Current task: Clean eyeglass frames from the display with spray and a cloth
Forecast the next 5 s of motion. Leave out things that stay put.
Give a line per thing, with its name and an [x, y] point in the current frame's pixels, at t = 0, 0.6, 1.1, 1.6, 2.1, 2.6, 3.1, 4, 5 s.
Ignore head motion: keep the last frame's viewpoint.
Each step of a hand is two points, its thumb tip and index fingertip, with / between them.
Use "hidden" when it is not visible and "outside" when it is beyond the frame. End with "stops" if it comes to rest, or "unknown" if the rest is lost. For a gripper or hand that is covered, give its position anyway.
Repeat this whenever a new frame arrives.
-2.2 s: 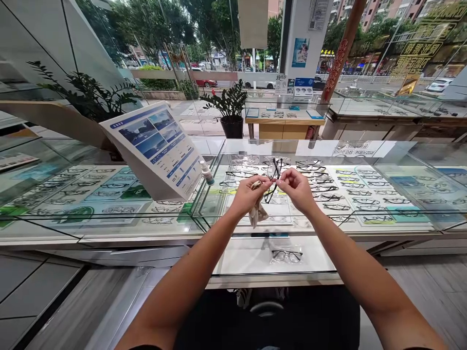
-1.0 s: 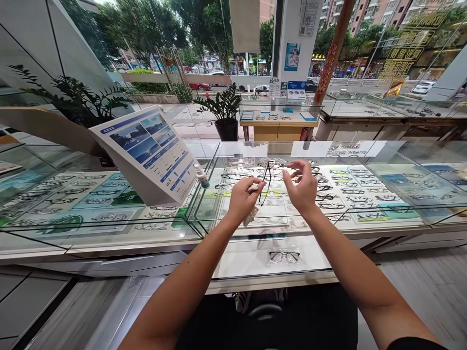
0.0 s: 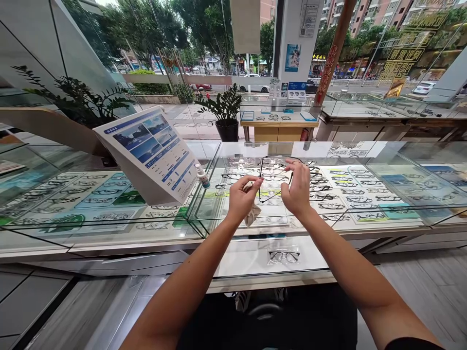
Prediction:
black-framed eyeglasses: [273, 192] [266, 184] [264, 177] [276, 173] [279, 173] [278, 174] [278, 174] [279, 173] [266, 190]
beige cleaning cloth: [252, 212] [245, 209] [252, 212] [246, 210] [232, 200] [222, 193] stops
small spray bottle: [203, 176] [203, 176] [203, 176] [203, 176] [203, 176] [202, 175] [201, 174] [239, 183] [250, 188]
left hand: [264, 179]/[262, 183] [256, 175]/[255, 179] [264, 180]/[263, 184] [252, 178]/[248, 174] [237, 184]/[235, 171] [214, 176]/[210, 165] [217, 179]/[212, 171] [232, 165]/[245, 183] [255, 179]/[253, 193]
right hand: [287, 184]/[283, 172] [280, 189]/[275, 176] [259, 191]/[258, 181] [271, 182]/[266, 182] [274, 181]/[270, 180] [276, 181]/[271, 181] [276, 182]/[271, 181] [276, 180]/[272, 182] [262, 195]/[266, 202]

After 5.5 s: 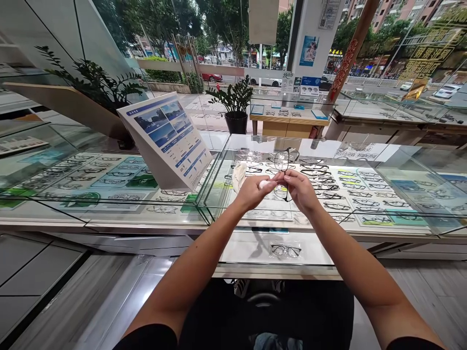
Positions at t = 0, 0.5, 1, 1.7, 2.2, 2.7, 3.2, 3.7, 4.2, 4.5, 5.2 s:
black-framed eyeglasses: [285, 174] [286, 173] [288, 173] [293, 170] [294, 169] [293, 169] [293, 169] [293, 169] [297, 168] [295, 167] [289, 170]
beige cleaning cloth: [239, 176] [239, 176] [239, 176] [239, 176] [244, 181] [241, 165] [261, 186] [266, 189] [270, 197] [273, 197] [275, 202]
small spray bottle: [264, 185] [266, 184] [212, 162] [212, 164] stops
left hand: [276, 181]/[263, 192] [277, 180]/[267, 191] [219, 165]/[215, 159] [220, 169]/[207, 159] [249, 169]/[247, 170] [245, 164]/[243, 164] [266, 167]/[261, 161] [271, 168]/[269, 175] [279, 180]/[270, 179] [279, 178]/[274, 181] [286, 191]/[282, 187]
right hand: [282, 177]/[281, 182] [282, 176]/[281, 180] [284, 174]/[283, 178] [289, 172]/[287, 176] [289, 172]/[287, 175] [289, 172]/[286, 176] [288, 172]/[286, 177] [288, 173]/[285, 178] [292, 170]/[290, 174] [291, 171]/[287, 175] [286, 174]/[283, 178]

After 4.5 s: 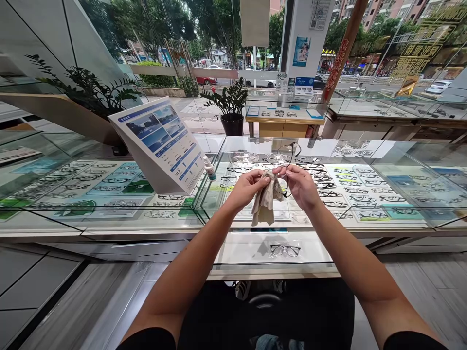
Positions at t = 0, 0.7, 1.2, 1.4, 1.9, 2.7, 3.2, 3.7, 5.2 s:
black-framed eyeglasses: [289, 167] [282, 170] [281, 171] [279, 171] [264, 165] [247, 161] [259, 163] [282, 163] [290, 112]
beige cleaning cloth: [266, 197] [268, 202] [272, 205] [272, 203] [270, 196] [262, 184] [258, 187] [272, 194] [263, 163]
left hand: [274, 179]/[269, 181] [281, 191]/[278, 187] [279, 185]/[277, 189] [279, 188]/[278, 187] [270, 175]/[267, 175] [256, 164]/[252, 161] [264, 170]/[261, 171] [282, 178]/[280, 168] [282, 139]/[279, 148]
right hand: [285, 171]/[281, 175] [280, 174]/[277, 179] [279, 174]/[277, 179] [277, 175]/[274, 179] [284, 175]/[283, 176] [278, 181]/[279, 189] [282, 178]/[282, 187] [279, 163]/[273, 166] [286, 115]/[271, 116]

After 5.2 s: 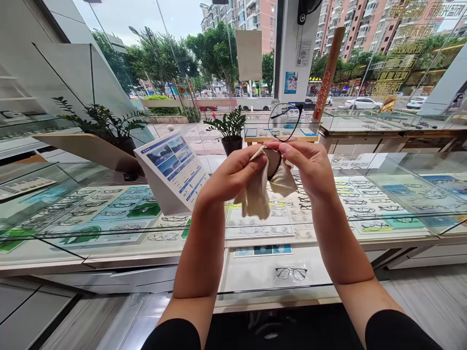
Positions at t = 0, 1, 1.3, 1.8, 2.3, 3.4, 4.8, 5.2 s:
black-framed eyeglasses: [282, 141] [292, 145] [294, 160] [275, 170] [274, 164] [278, 171] [274, 155] [276, 166]
beige cleaning cloth: [263, 183] [258, 187] [256, 184] [258, 184] [263, 183] [266, 182] [243, 160] [249, 167]
left hand: [276, 163]/[276, 168] [259, 146]/[257, 167] [256, 147]/[255, 168] [262, 152]/[262, 168] [280, 165]/[268, 158] [274, 140]/[260, 166] [277, 172]/[255, 154] [282, 186]/[273, 149]
right hand: [278, 144]/[267, 144] [294, 148]/[290, 155] [290, 166]/[287, 172] [276, 176]/[273, 181] [273, 172]/[269, 177] [278, 173]/[273, 181] [285, 163]/[286, 175] [288, 169]/[290, 185]

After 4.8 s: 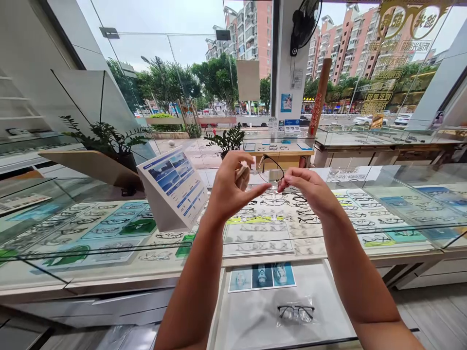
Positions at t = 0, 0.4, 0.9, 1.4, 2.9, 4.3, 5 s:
black-framed eyeglasses: [271, 170] [274, 180] [270, 157] stops
beige cleaning cloth: [242, 175] [248, 181] [227, 175] [228, 173] [232, 172] stops
left hand: [275, 186]/[254, 169] [280, 199]/[270, 164] [264, 171]/[237, 147] [264, 168]/[239, 147] [265, 167]/[241, 149] [263, 167]/[237, 145] [262, 167]/[243, 149]
right hand: [282, 177]/[284, 189] [285, 183]/[287, 198] [288, 174]/[300, 144] [287, 170]/[298, 144] [287, 168]/[297, 149] [288, 170]/[294, 150] [290, 170]/[300, 146]

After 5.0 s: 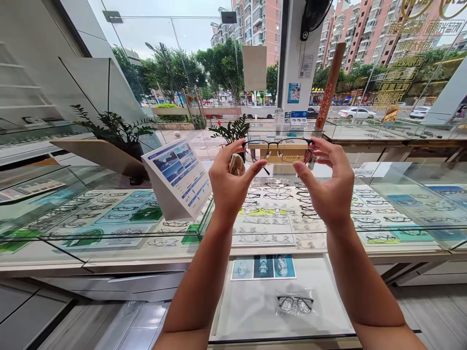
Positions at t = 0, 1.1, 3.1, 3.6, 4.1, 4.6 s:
black-framed eyeglasses: [277, 150] [275, 153] [277, 155] [279, 156] [279, 160] [268, 211]
beige cleaning cloth: [236, 165] [241, 173] [246, 176] [246, 174] [245, 179] [253, 212]
left hand: [266, 160]/[247, 140] [269, 165]/[242, 140] [270, 168]/[248, 143] [272, 168]/[251, 144] [267, 170]/[255, 145] [265, 193]/[284, 188]
right hand: [295, 164]/[307, 139] [304, 155]/[303, 143] [310, 150]/[307, 151] [313, 150]/[307, 149] [315, 153]/[302, 153] [277, 199]/[268, 198]

